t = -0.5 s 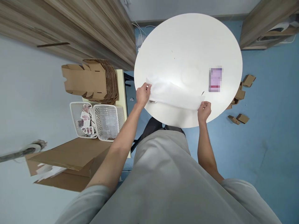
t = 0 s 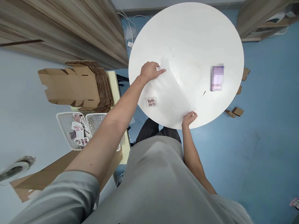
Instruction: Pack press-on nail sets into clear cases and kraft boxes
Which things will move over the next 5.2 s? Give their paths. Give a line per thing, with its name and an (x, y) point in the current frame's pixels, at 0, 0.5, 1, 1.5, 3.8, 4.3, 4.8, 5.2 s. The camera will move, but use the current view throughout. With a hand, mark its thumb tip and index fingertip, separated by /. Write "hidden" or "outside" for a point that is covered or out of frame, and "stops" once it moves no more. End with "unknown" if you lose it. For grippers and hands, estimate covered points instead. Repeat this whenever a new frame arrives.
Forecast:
white foam wrapping sheet: (174, 95) (170, 90) (176, 91) (175, 92) (171, 90) (170, 90) (169, 90) (168, 88)
clear case of press-on nails: (151, 102) (151, 102) (152, 100) (170, 105) (171, 108) (171, 108) hidden hidden
left hand: (163, 72)/(159, 70) (159, 72)/(158, 65) (154, 106)/(154, 97) (169, 111)/(173, 101) unknown
right hand: (196, 110)/(191, 110) (181, 111)/(181, 116) (185, 107)/(185, 111) (187, 108)/(188, 110) (172, 106)/(175, 107) (169, 116)/(171, 104) (175, 114)/(167, 107) (175, 115)/(167, 107)

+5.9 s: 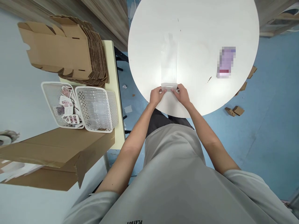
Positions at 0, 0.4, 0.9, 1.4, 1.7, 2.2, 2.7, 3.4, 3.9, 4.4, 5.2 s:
white foam wrapping sheet: (169, 66) (169, 66) (169, 68) (170, 82) (170, 79) (172, 75) (169, 85) (169, 85) (171, 84) (170, 83) (176, 79)
left hand: (167, 90)/(166, 90) (166, 84)/(165, 89) (169, 89)/(172, 80) (166, 101)/(169, 94) (165, 93)/(165, 96) (166, 92)/(172, 87) (166, 103)/(170, 93) (164, 90)/(163, 91) (166, 95)/(172, 87) (163, 91)/(161, 82) (172, 85)/(172, 78)
right hand: (170, 88)/(173, 89) (170, 81)/(174, 79) (167, 91)/(168, 80) (170, 100)/(170, 95) (172, 91)/(172, 88) (172, 90)/(169, 88) (173, 102)/(169, 94) (174, 86)/(172, 84) (170, 95)/(170, 87) (170, 89)/(172, 85) (182, 80)/(181, 76)

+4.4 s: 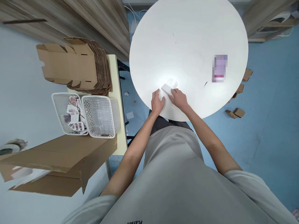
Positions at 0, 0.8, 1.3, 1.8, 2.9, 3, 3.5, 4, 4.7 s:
white foam wrapping sheet: (168, 89) (174, 85) (149, 72) stops
left hand: (163, 97)/(160, 89) (171, 91)/(170, 84) (146, 79)/(147, 73) (148, 78)/(144, 73) (109, 127)/(109, 119) (102, 132)/(102, 125) (43, 185)/(47, 170) (37, 182)/(36, 166) (24, 172)/(18, 156)
right hand: (169, 94)/(171, 91) (180, 86)/(179, 82) (155, 75)/(154, 72) (154, 73)/(154, 71) (120, 114)/(125, 106) (111, 121)/(117, 111) (54, 170)/(56, 158) (54, 134)/(68, 123) (91, 83)/(95, 80)

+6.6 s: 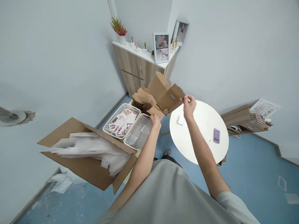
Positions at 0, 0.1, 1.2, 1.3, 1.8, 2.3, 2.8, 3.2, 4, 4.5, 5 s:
kraft cardboard mailer box: (166, 93) (183, 87) (220, 130) (217, 133) (195, 132) (191, 132) (194, 136) (195, 135) (195, 135) (196, 136) (196, 137)
left hand: (157, 112)/(156, 110) (158, 106)/(158, 104) (213, 133)/(206, 129) (207, 135)/(202, 131) (184, 132)/(183, 128) (185, 143)/(183, 134) (182, 140)/(184, 132) (185, 139)/(187, 134) (185, 138)/(186, 138) (186, 138)/(186, 138) (186, 140)/(186, 140)
right hand: (185, 95)/(185, 97) (210, 95)/(207, 96) (209, 144)/(206, 142) (206, 145)/(202, 144) (204, 142)/(201, 141) (191, 133)/(193, 131) (191, 148)/(197, 137) (193, 147)/(197, 137) (192, 147)/(197, 137) (202, 148)/(201, 149) (198, 147)/(197, 149)

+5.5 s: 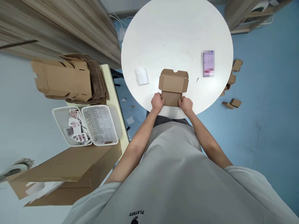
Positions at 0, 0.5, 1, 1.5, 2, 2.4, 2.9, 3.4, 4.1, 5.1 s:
white foam wrapping sheet: (142, 76) (141, 74) (144, 83) (162, 98) (171, 95) (171, 97) (171, 99) (171, 99) (171, 99) hidden
kraft cardboard mailer box: (172, 90) (172, 89) (173, 89) (174, 88) (174, 88) (174, 88) (175, 89) (175, 97) (174, 107) (177, 98)
left hand: (162, 98)/(161, 95) (147, 77)/(138, 73) (143, 79)/(142, 81) (162, 97)/(162, 98) (175, 98)/(167, 94) (175, 101)/(168, 95) (168, 85)/(157, 80) (165, 96)/(163, 86) (167, 109)/(163, 97) (165, 107)/(166, 100)
right hand: (179, 99)/(180, 101) (185, 103)/(185, 109) (179, 97)/(182, 104) (162, 101)/(164, 92) (173, 94)/(173, 95) (184, 93)/(182, 94) (183, 87)/(185, 85) (182, 95)/(182, 88) (183, 110)/(179, 101) (182, 108)/(183, 100)

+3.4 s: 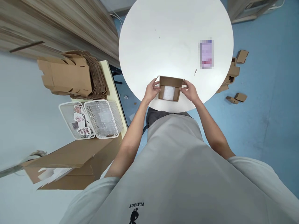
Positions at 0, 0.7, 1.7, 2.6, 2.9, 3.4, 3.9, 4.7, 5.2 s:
kraft cardboard mailer box: (170, 88) (170, 99) (173, 90) (173, 91) (173, 91) (173, 91) (175, 91) stops
left hand: (162, 89)/(159, 79) (164, 102)/(159, 90) (163, 100)/(163, 94) (162, 99)/(163, 95) (161, 98)/(163, 94) (161, 99)/(162, 95) (167, 98)/(164, 90) (165, 96)/(162, 91) (166, 94)/(161, 88)
right hand: (179, 88)/(180, 81) (180, 103)/(177, 95) (180, 101)/(181, 93) (181, 99)/(179, 97) (180, 100)/(178, 99) (181, 99)/(181, 97) (183, 94)/(183, 92) (185, 91)/(185, 93) (184, 90)/(185, 91)

